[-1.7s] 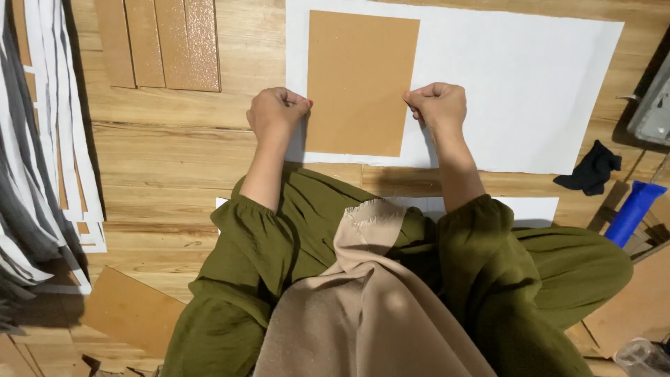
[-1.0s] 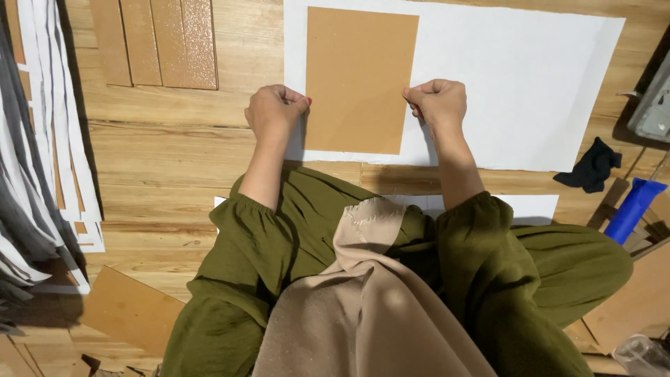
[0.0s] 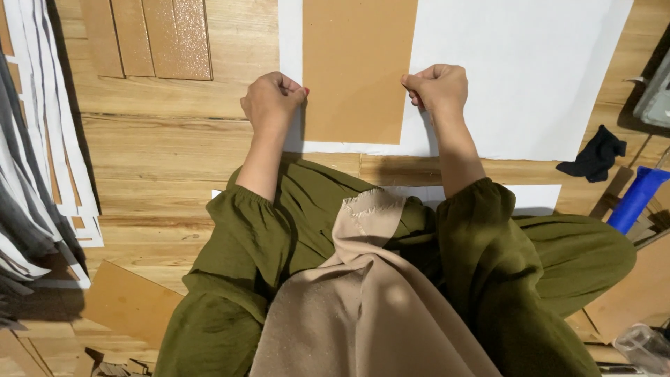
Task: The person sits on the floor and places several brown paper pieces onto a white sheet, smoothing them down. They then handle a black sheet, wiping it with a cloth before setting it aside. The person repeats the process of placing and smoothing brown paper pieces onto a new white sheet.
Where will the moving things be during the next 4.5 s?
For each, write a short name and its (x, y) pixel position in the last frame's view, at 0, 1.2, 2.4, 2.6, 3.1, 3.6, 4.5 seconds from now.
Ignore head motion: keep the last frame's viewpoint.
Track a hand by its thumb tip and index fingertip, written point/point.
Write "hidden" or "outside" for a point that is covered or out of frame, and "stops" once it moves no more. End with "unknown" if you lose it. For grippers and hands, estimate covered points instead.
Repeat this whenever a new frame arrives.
large brown cardboard panel: (355, 67) (361, 78) (342, 77) stops
narrow brown cardboard strip: (103, 37) (103, 37) (103, 37) (103, 37) (103, 37) (99, 51) (409, 45)
left hand: (302, 92)/(297, 96) (293, 85)/(311, 16) (306, 119)/(326, 52) (297, 121)/(309, 68) (162, 104)/(137, 86) (113, 99)/(83, 92) (361, 146)/(377, 143)
right hand: (405, 79)/(415, 86) (409, 97)/(416, 37) (386, 122)/(385, 74) (375, 127)/(376, 80) (334, 139)/(340, 98) (356, 157)/(366, 127) (411, 84)/(409, 89)

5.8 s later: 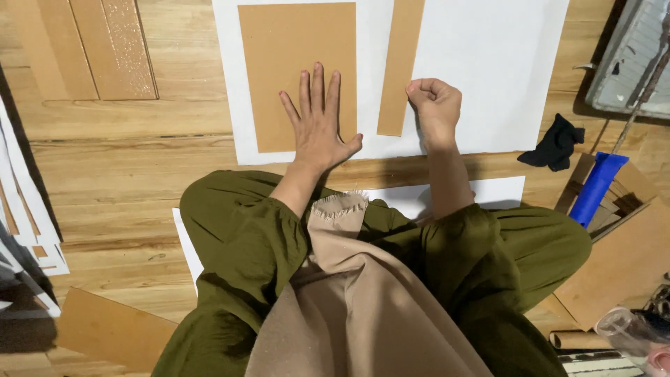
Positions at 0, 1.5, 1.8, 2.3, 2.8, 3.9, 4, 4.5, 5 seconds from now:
narrow brown cardboard strip: (400, 61) (383, 68) (379, 72) (377, 73) (376, 73) (377, 73) (377, 73) (376, 73) (373, 70)
left hand: (358, 137)/(334, 73) (363, 115)/(353, 68) (368, 112)/(361, 69) (370, 116)/(364, 74) (369, 116)/(363, 73) (369, 116)/(365, 74) (368, 118)/(365, 73) (369, 117)/(364, 73) (203, 70)/(174, 45)
right hand: (411, 89)/(408, 89) (399, 95)/(395, 96) (394, 98)/(392, 101) (392, 100)/(394, 105) (390, 100)/(392, 104) (390, 101)/(392, 105) (390, 101)/(392, 105) (389, 100)/(393, 103) (400, 109)/(400, 114)

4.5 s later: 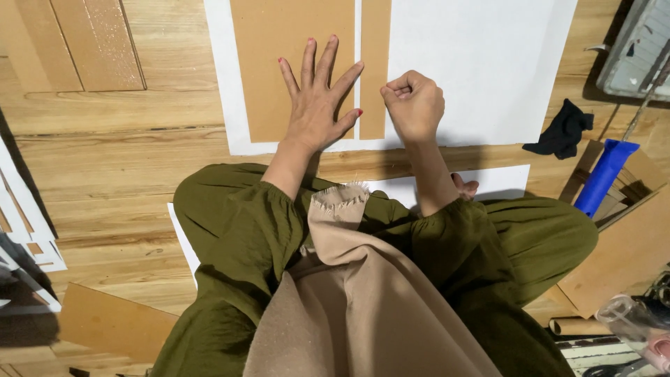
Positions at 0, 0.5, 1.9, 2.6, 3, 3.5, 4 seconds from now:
narrow brown cardboard strip: (55, 43) (55, 43) (16, 36) (441, 78) (444, 84) (428, 35) (422, 44)
left hand: (366, 109)/(361, 63) (193, 59)/(161, 32) (40, 118)/(40, 118) (349, 140)/(353, 132) (346, 129)/(352, 121) (368, 78)/(366, 48) (413, 82)/(406, 36)
right hand: (387, 92)/(391, 95) (399, 100)/(398, 106) (390, 91)/(387, 87) (465, 73)/(466, 71) (481, 70)/(476, 74) (434, 76)/(436, 71) (433, 76)/(431, 79)

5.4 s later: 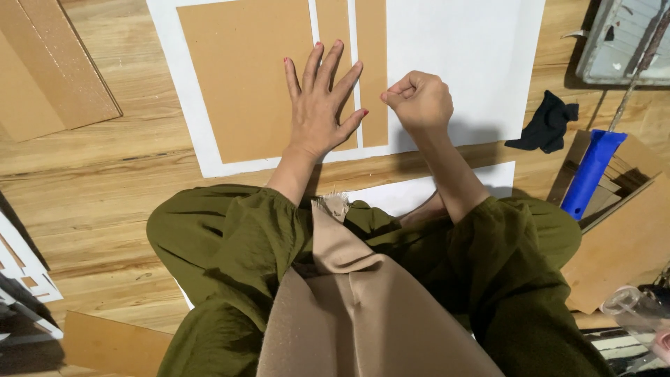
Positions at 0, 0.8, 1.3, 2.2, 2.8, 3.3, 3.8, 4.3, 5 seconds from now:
narrow brown cardboard strip: (373, 67) (374, 67) (374, 69) (317, 89) stops
large brown cardboard panel: (115, 346) (115, 346) (115, 346) (115, 346) (115, 346) (115, 346) (115, 346) (115, 346) outside
left hand: (370, 107)/(362, 62) (371, 110)/(364, 65) (370, 109)/(363, 65) (262, 159)/(234, 96) (284, 156)/(278, 120) (298, 157)/(281, 90) (294, 154)/(282, 78) (313, 152)/(299, 88) outside
right hand: (387, 96)/(393, 102) (389, 97)/(394, 101) (388, 97)/(394, 102) (392, 120)/(397, 73) (314, 154)/(304, 128) (325, 152)/(306, 106) (331, 152)/(307, 91) (326, 113)/(309, 87) (298, 191)/(304, 150)

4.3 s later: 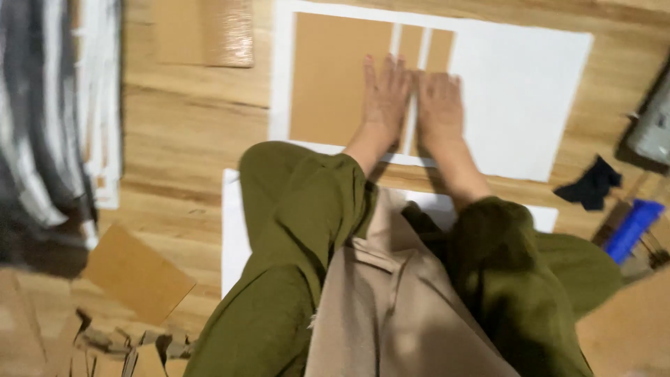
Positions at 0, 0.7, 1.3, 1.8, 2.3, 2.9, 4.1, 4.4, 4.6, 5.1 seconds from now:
large brown cardboard panel: (138, 274) (100, 267) (85, 270) (123, 138) (433, 183) (462, 105) (480, 92) (498, 96) stops
left hand: (393, 131)/(408, 71) (89, 303)/(95, 323) (60, 318)/(71, 322) (62, 211)/(65, 210) (353, 169)/(354, 166) (365, 79)/(391, 94) (436, 123)/(437, 120) (453, 126)/(453, 123) (456, 124)/(456, 124) (450, 128)/(452, 129)
right hand: (425, 100)/(422, 72) (385, 156)/(407, 121) (408, 145)/(423, 114) (413, 138)/(428, 107) (576, 173)/(607, 171) (608, 114)/(600, 114) (535, 129)/(535, 127) (554, 136)/(552, 132) (552, 140)/(552, 137) (549, 138)/(547, 137)

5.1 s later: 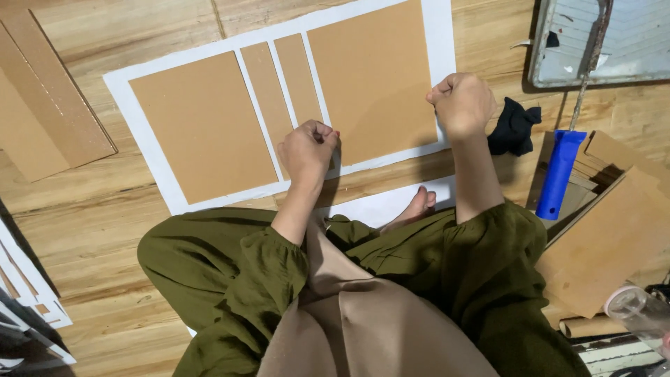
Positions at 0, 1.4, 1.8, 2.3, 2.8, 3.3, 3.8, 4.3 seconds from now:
left hand: (331, 140)/(331, 141) (339, 158)/(324, 82) stops
right hand: (436, 99)/(434, 99) (437, 103)/(440, 107) (436, 102)/(441, 106) (437, 103)/(441, 107) (439, 103)/(441, 105) (437, 102)/(442, 105) (436, 102)/(440, 106) (435, 105)/(434, 74)

